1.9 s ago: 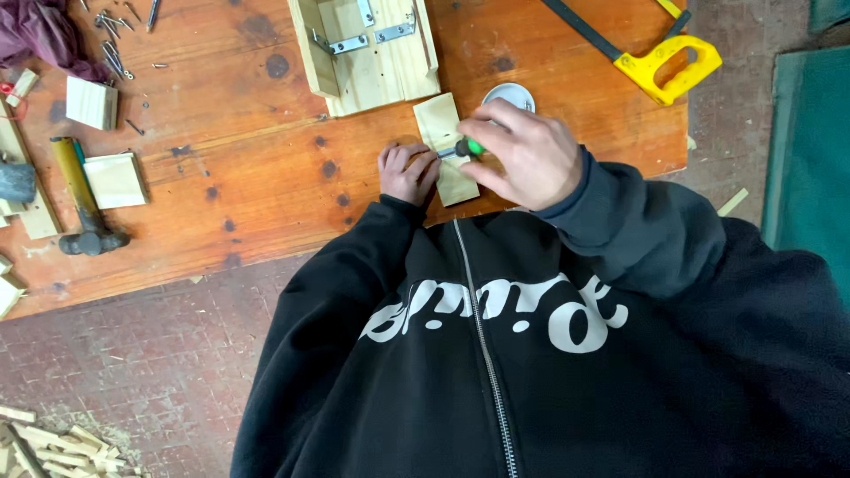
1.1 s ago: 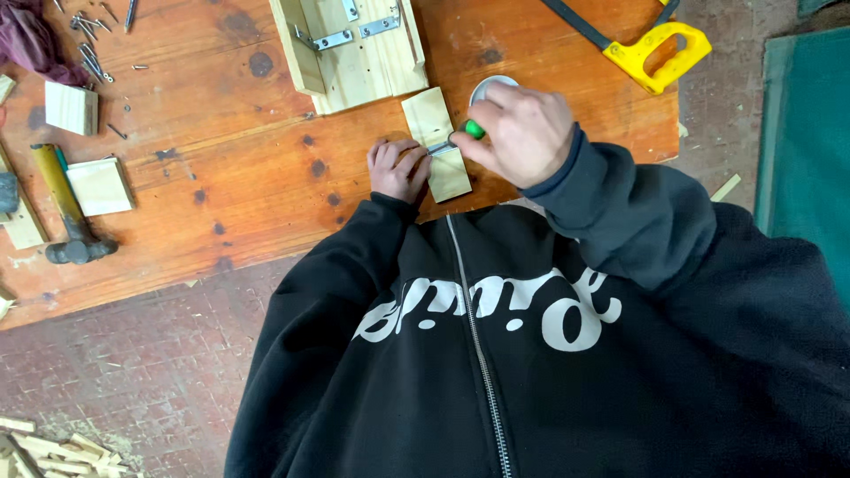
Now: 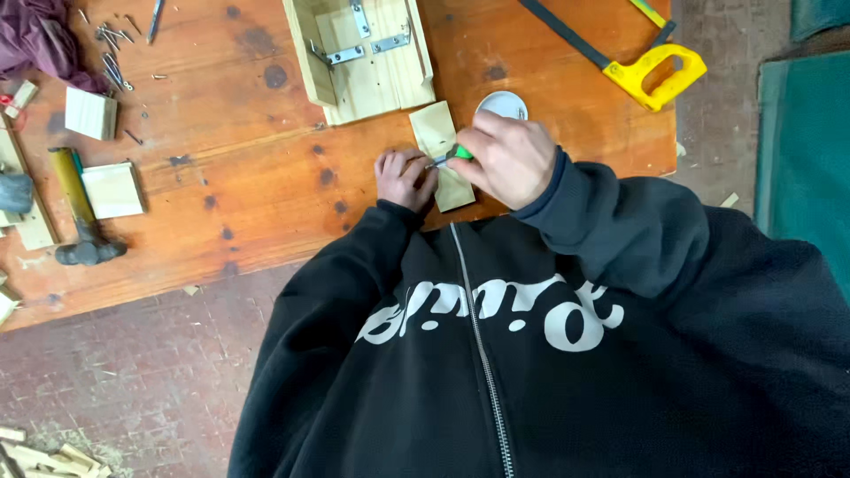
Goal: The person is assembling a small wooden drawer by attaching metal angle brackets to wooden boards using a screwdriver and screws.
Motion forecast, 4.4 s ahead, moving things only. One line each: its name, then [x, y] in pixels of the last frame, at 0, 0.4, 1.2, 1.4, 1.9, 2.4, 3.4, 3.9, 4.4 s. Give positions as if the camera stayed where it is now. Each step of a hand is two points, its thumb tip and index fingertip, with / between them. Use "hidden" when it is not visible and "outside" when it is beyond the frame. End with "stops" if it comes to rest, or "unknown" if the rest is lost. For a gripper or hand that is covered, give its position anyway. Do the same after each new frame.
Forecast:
green and black screwdriver: [452, 154] [445, 152] [441, 152] [442, 157] [449, 144] [449, 148] [436, 163] [542, 122] [486, 129]
small wooden board with angle bracket: [441, 157] [439, 153] [438, 152] [436, 152] [438, 151] [438, 152] [437, 153] [440, 151] [425, 147]
left hand: [434, 166]/[427, 160] [433, 164]/[427, 159] [431, 164]/[426, 159] [432, 164]/[426, 160] [432, 161]/[427, 159] [432, 162]/[426, 159] [432, 165]/[426, 161] [431, 158]/[431, 154] [419, 157]/[416, 156]
right hand: [451, 154]/[460, 142] [451, 157]/[466, 145] [460, 166]/[458, 154] [449, 174]/[451, 161] [456, 160]/[452, 148] [462, 161]/[451, 129] [447, 175]/[455, 166] [588, 86]/[571, 87] [496, 154]/[501, 153]

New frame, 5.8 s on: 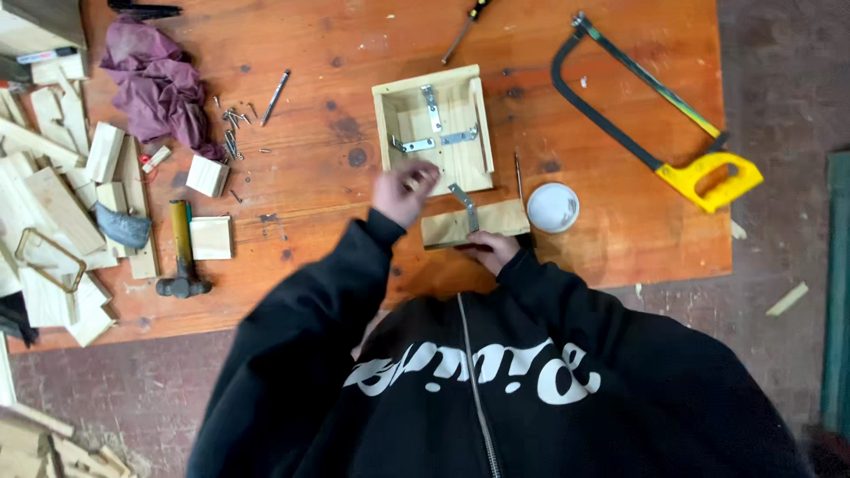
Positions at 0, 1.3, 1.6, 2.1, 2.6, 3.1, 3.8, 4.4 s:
small wooden board with angle bracket: [475, 223] [478, 220] [487, 215] [490, 211] [483, 195] [484, 189] stops
wooden drawer box with metal brackets: [433, 135] [441, 144] [435, 164] [427, 197] [431, 205] [431, 199] stops
left hand: [434, 175]/[436, 169] [432, 107]/[413, 98] [402, 136]/[388, 136] [381, 196]/[371, 203] [396, 216]/[384, 220] [386, 211]/[384, 214] [390, 215]/[383, 209] [392, 217]/[384, 208]
right hand: [465, 240]/[469, 224] [466, 213]/[479, 207] [473, 205]/[489, 197] [473, 210]/[489, 188] [473, 199]/[488, 167] [456, 189]/[487, 152] [469, 193]/[486, 195] [471, 195]/[493, 169]

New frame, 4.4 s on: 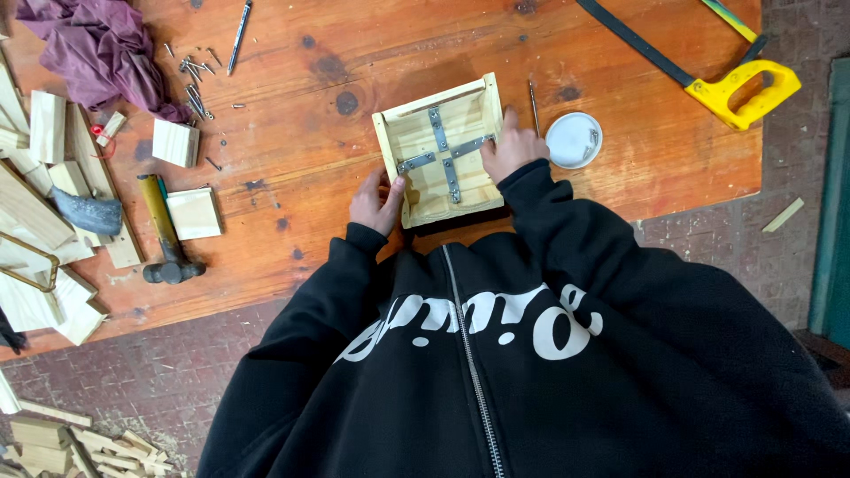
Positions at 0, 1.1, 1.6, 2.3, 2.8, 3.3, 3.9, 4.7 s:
left hand: [405, 179]/[392, 169] [403, 178]/[397, 169] [423, 173]/[406, 152] [590, 202]/[595, 177] [594, 187]/[598, 147] [552, 151]/[550, 142] [403, 169]/[402, 160] [393, 211]/[394, 201]
right hand: [487, 145]/[509, 112] [487, 148]/[514, 92] [532, 178]/[553, 152] [588, 160]/[589, 152] [587, 140]/[592, 136] [583, 141]/[582, 134] [464, 158]/[465, 164] [472, 154]/[467, 155]

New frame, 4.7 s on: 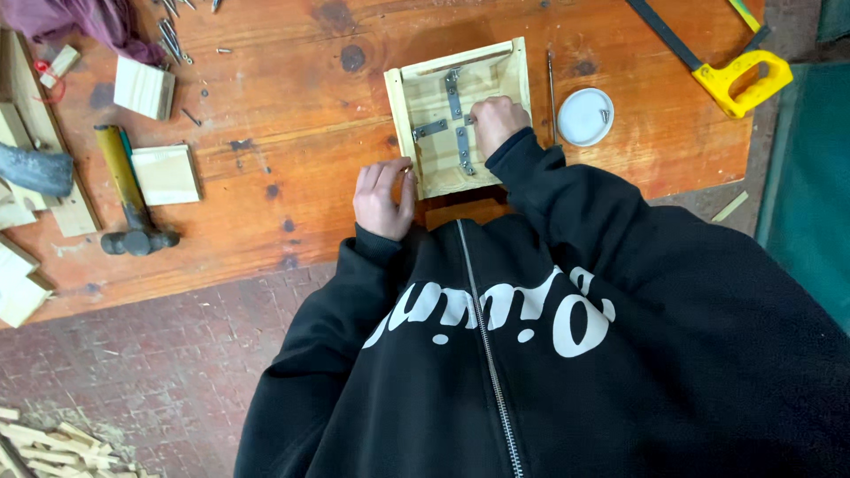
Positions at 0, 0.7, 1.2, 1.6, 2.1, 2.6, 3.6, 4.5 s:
green and black screwdriver: [552, 122] [552, 122] [552, 122] [552, 122] [552, 122] [552, 122] [553, 141] [542, 128]
wooden drawer box with metal brackets: [458, 119] [463, 117] [464, 119] [464, 118] [463, 119] [463, 117] [478, 111] [449, 115]
left hand: [408, 173]/[410, 162] [443, 180]/[445, 173] [452, 176]/[453, 169] [446, 172]/[447, 166] [447, 173]/[448, 166] [446, 170]/[446, 165] [490, 162]/[495, 157] [456, 135]/[460, 126]
right hand: [479, 121]/[473, 122] [473, 116]/[472, 117] [477, 120]/[475, 125] [476, 121]/[475, 127] [470, 120]/[477, 127] [469, 122]/[472, 123] [550, 176]/[564, 162] [566, 141]/[572, 126]

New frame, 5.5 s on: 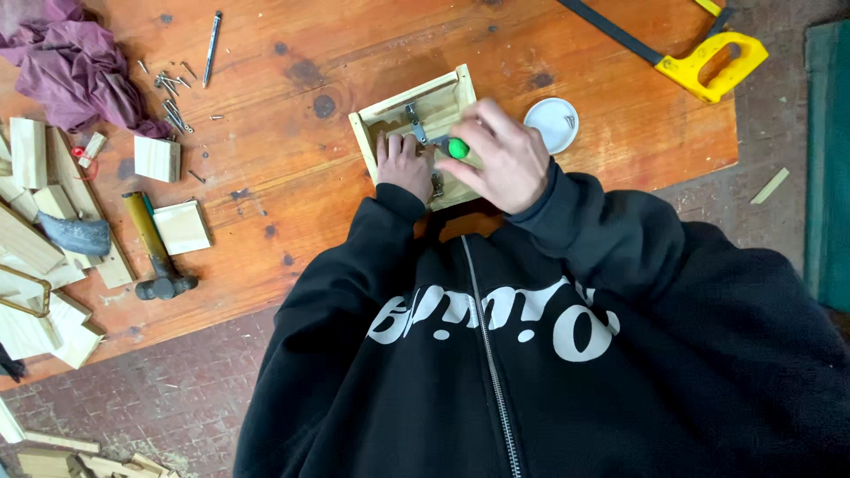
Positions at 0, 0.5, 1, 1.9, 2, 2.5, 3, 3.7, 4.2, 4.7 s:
green and black screwdriver: [450, 146] [435, 149] [434, 139] [435, 143] [432, 147] [435, 156] [440, 152] [447, 153] [443, 162] [447, 165]
left hand: [427, 161]/[431, 149] [390, 147]/[395, 138] [382, 148]/[382, 136] [376, 161]/[376, 150] [380, 162]/[379, 152] [393, 163]/[392, 152] [388, 162]/[387, 154] [388, 164]/[386, 156] [396, 167]/[393, 160] [396, 168]/[395, 160]
right hand: [443, 160]/[455, 136] [424, 159]/[425, 137] [420, 154]/[421, 129] [415, 153]/[433, 130] [428, 159]/[421, 140] [437, 161]/[428, 154] [432, 160]/[432, 145] [456, 159]/[450, 149] [447, 169]/[449, 161] [455, 172]/[448, 162]

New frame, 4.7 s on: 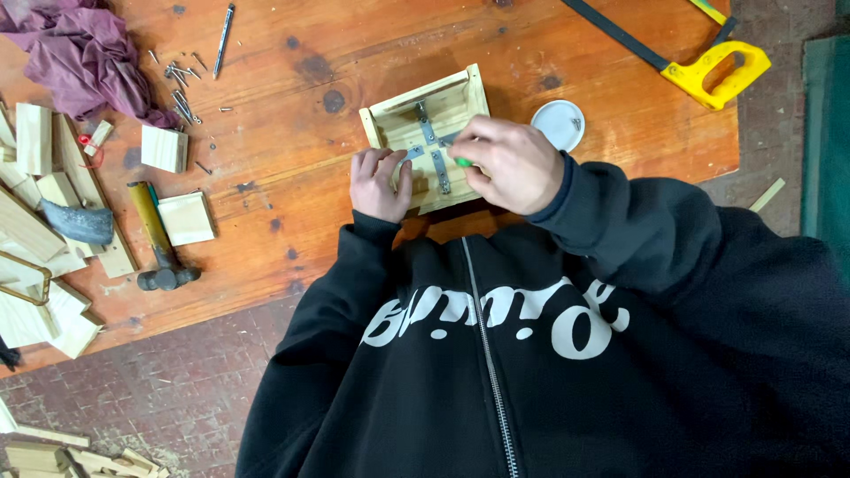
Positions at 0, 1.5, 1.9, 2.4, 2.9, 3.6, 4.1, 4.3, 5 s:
green and black screwdriver: [460, 159] [523, 114] [566, 110] [528, 137] [521, 157] stops
wooden drawer box with metal brackets: [429, 141] [437, 140] [431, 136] [429, 132] [427, 139] [446, 135] [426, 139] [424, 139] [421, 147]
small silver screw: hidden hidden hidden hidden hidden [567, 118] [473, 121] hidden hidden
left hand: [405, 164]/[404, 156] [423, 162]/[423, 156] [441, 147]/[442, 138] [440, 136]/[437, 134] [437, 144]/[434, 142] [486, 151]/[488, 149] [445, 159]/[436, 146] [466, 163]/[446, 138] [457, 164]/[442, 150]
right hand: [466, 168]/[460, 157] [536, 108]/[544, 88] [554, 154]/[563, 151] [517, 170]/[520, 168] [524, 163]/[534, 161] [564, 121]/[568, 116] [478, 119]/[474, 114] [457, 130]/[458, 127] [451, 132]/[459, 137]

